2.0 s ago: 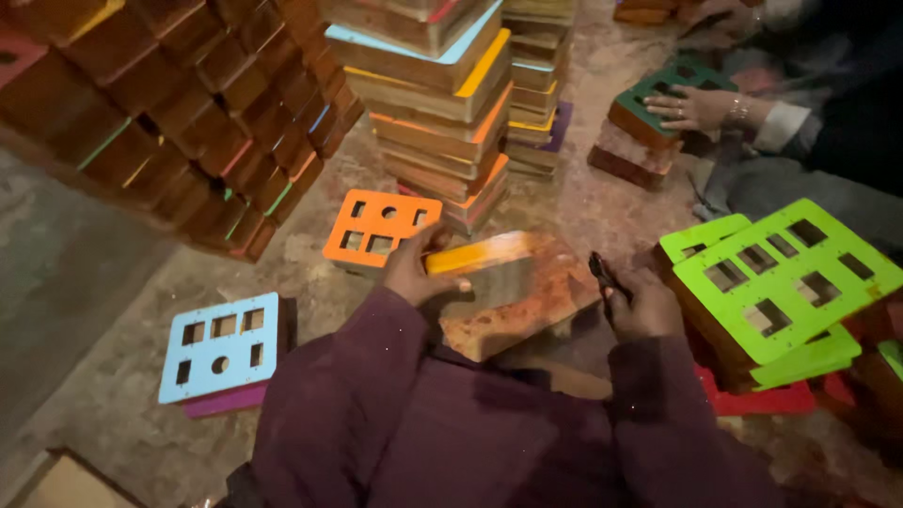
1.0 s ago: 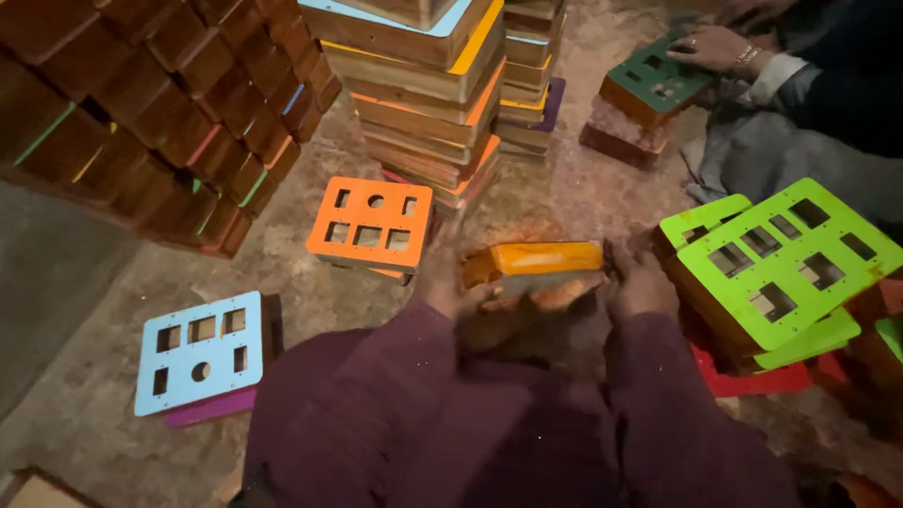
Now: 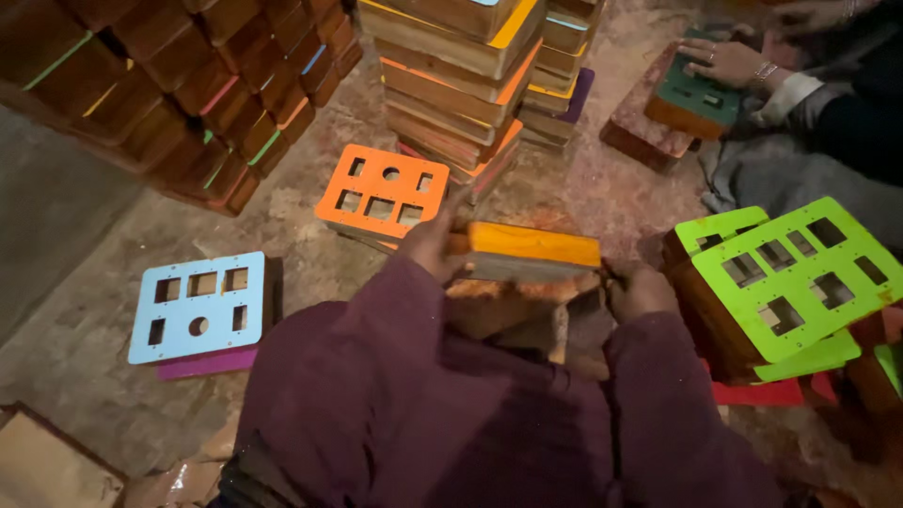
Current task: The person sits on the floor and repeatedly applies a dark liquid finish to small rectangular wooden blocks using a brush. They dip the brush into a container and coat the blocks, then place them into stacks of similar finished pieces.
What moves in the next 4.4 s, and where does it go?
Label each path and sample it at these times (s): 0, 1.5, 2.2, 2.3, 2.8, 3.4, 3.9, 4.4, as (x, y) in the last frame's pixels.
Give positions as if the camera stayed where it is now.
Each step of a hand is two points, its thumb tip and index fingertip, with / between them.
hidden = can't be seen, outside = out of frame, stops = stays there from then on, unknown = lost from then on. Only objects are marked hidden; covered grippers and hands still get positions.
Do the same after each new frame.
wooden box with purple face: (528, 254) (538, 255) (524, 255) (523, 254) (513, 246) (507, 254) (489, 244) (490, 226)
small dark polishing rag: (610, 275) (514, 255) (594, 266) (593, 265) (516, 248) (565, 253) (559, 253) (566, 244)
left hand: (462, 261)/(463, 187) (502, 275)/(492, 230) (487, 272)/(474, 226) (482, 272)/(472, 224) (475, 270)/(464, 224) (476, 276)/(470, 227) (448, 258)/(436, 220) (484, 241)/(483, 168)
right hand: (608, 273)/(605, 255) (527, 313)/(535, 263) (595, 276)/(591, 249) (596, 275)/(596, 247) (529, 288)/(531, 247) (550, 284)/(563, 238) (568, 277)/(560, 251) (572, 261)/(567, 231)

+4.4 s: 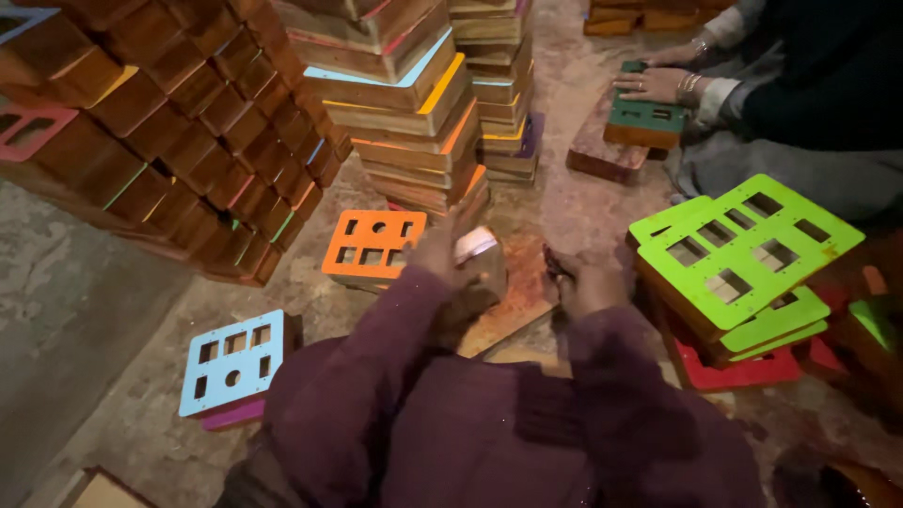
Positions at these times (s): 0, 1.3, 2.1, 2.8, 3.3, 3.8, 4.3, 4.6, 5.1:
wooden box with purple face: (480, 260) (489, 266) (482, 273) (471, 278) (481, 263) (488, 269) (487, 263) (429, 270) (240, 353)
small dark polishing rag: (555, 265) (573, 267) (495, 271) (545, 270) (544, 296) (570, 270) (609, 277) (641, 265) (630, 263)
left hand: (476, 274)/(463, 211) (468, 289)/(442, 241) (455, 301)/(436, 245) (428, 313)/(411, 242) (501, 281)/(486, 246) (472, 302)/(457, 260) (486, 300)/(474, 261) (465, 286)/(452, 237) (326, 377)/(313, 349)
right hand: (563, 280)/(553, 253) (559, 275)/(576, 253) (506, 309)/(497, 267) (557, 284)/(546, 264) (546, 303)/(540, 304) (548, 282)/(562, 252) (602, 297)/(604, 259) (640, 271)/(645, 248) (637, 274)/(638, 255)

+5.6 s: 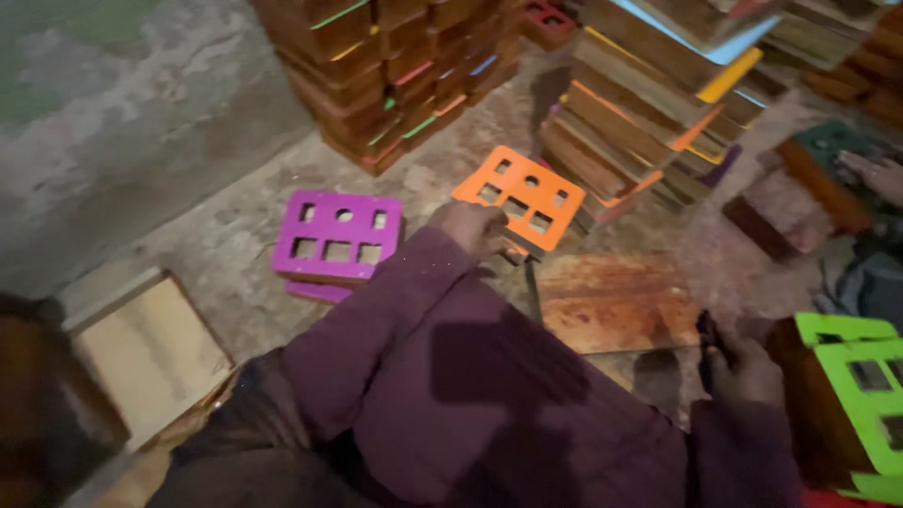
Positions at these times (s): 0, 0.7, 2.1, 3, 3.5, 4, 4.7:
wooden box with orange face: (521, 198) (504, 201) (597, 283) (605, 287) (604, 283) (602, 283) (644, 307)
small dark polishing rag: (708, 336) (702, 321) outside outside outside outside (640, 313)
left hand: (503, 245)/(501, 223) (484, 253)/(514, 221) (530, 274)/(561, 211) (538, 243)/(558, 212) (541, 271)/(547, 182) (530, 293)/(560, 212) (569, 209)/(553, 192)
right hand: (711, 348)/(723, 326) (700, 339)/(752, 294) outside outside outside outside (652, 354)/(659, 322)

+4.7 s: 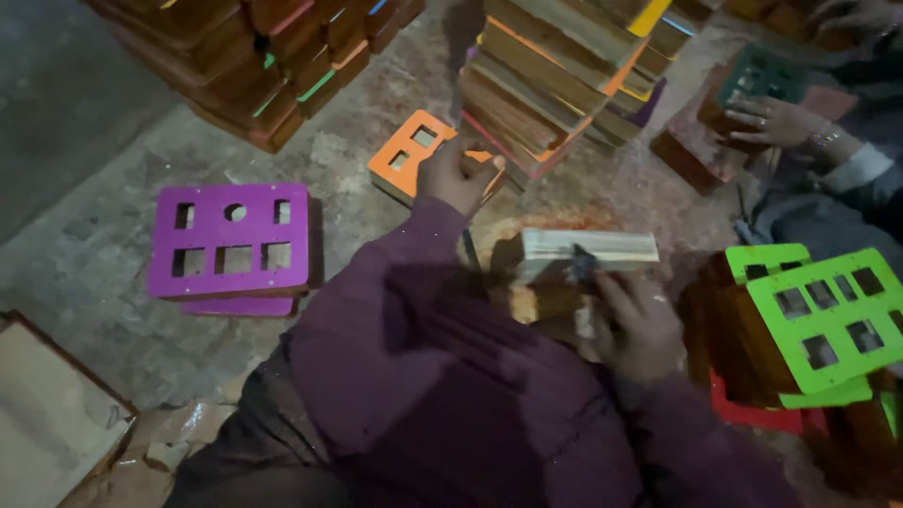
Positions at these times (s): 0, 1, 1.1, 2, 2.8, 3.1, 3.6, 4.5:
wooden box with orange face: (587, 257) (587, 257) (587, 257) (589, 241) (586, 250) (567, 242) (519, 223) (535, 222)
small dark polishing rag: (583, 268) (631, 259) (664, 262) (624, 269) (556, 236) (627, 254) (592, 238) (580, 226)
left hand: (500, 165)/(481, 147) (513, 173)/(502, 150) (513, 173)/(502, 153) (593, 246)/(628, 174) (519, 259)/(534, 186) (503, 251)/(520, 179) (464, 230)/(476, 159) (515, 236)/(520, 152)
right hand: (597, 308)/(602, 276) (638, 285)/(633, 244) (671, 274)/(668, 236) (627, 279)/(620, 254) (560, 282)/(566, 239) (627, 266)/(627, 239) (602, 248)/(595, 223) (582, 258)/(584, 218)

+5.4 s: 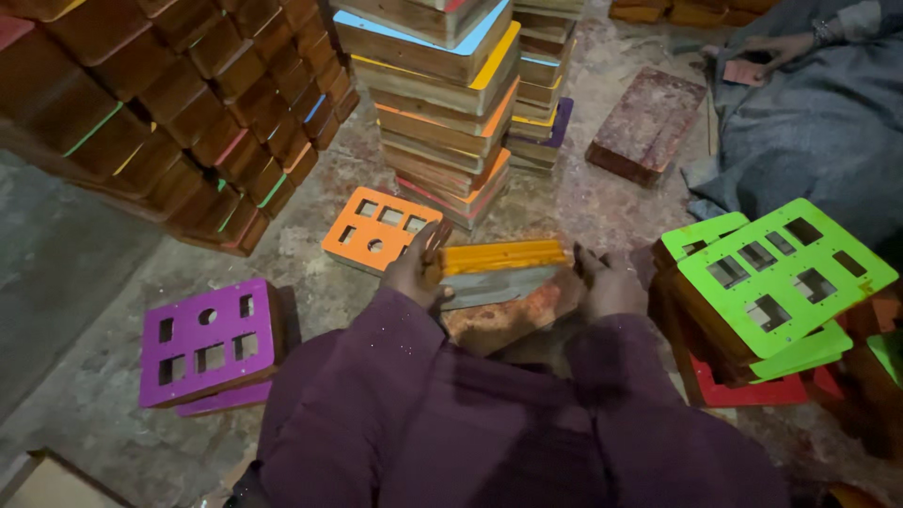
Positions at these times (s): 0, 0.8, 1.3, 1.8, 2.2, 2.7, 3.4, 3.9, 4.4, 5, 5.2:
wooden box with orange face: (504, 270) (472, 264) (537, 271) (521, 268) (529, 272) (525, 271) (518, 262) (308, 265) (179, 343) stops
small dark polishing rag: (580, 261) (532, 254) (525, 262) (557, 262) (523, 264) (584, 271) (574, 272) (630, 246) (629, 257) (586, 273) (574, 269)
left hand: (451, 291)/(429, 222) (504, 281)/(500, 242) (483, 286)/(476, 246) (488, 291)/(477, 246) (490, 296)/(482, 254) (468, 284)/(464, 246) (468, 282)/(456, 246) (312, 295)/(284, 253) (314, 321)/(300, 298) (386, 261)/(413, 245) (374, 282)/(396, 241)
right hand: (588, 267)/(577, 239) (544, 269)/(531, 251) (522, 298)/(529, 254) (545, 296)/(552, 259) (539, 305)/(531, 265) (591, 286)/(587, 265) (582, 288)/(575, 267) (642, 258)/(645, 240) (642, 270)/(646, 253) (598, 289)/(596, 263) (585, 285)/(579, 258)

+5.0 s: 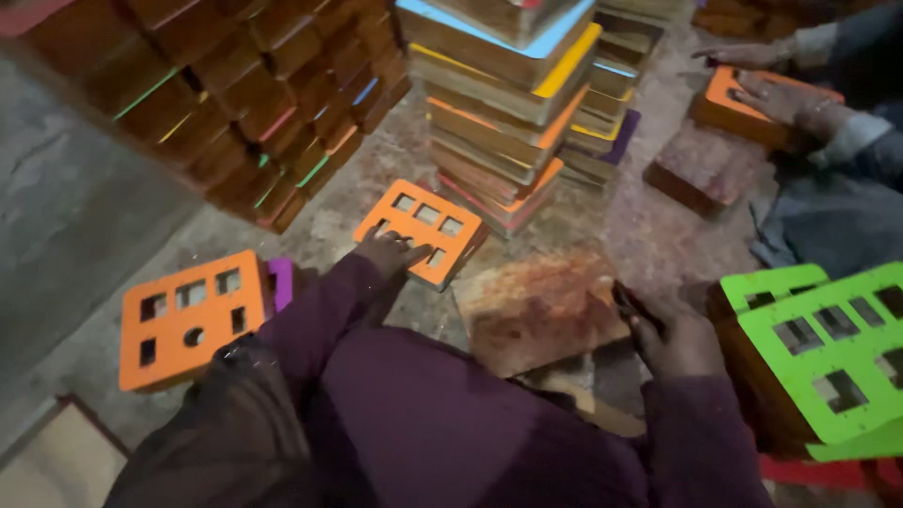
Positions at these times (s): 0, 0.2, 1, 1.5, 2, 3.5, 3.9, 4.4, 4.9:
wooden box with orange face: (419, 231) (414, 234) (538, 297) (575, 326) (576, 319) (534, 297) (535, 297) (534, 293) (522, 291)
small dark polishing rag: (625, 301) (613, 294) (664, 284) (540, 306) (540, 303) (609, 281) (543, 280) (611, 281) outside
left hand: (416, 255)/(445, 243) (400, 275)/(428, 236) (485, 314)/(475, 245) (521, 321)/(529, 284) (531, 316)/(530, 284) (488, 309)/(474, 262) (488, 305)/(474, 257) (482, 303)/(466, 256) (469, 302)/(453, 221)
right hand: (636, 320)/(637, 291) (621, 314)/(620, 284) (671, 302)/(679, 277) (560, 347)/(559, 298) (564, 347)/(551, 297) (627, 304)/(615, 280) (565, 300)/(552, 270) (614, 299)/(606, 273) outside

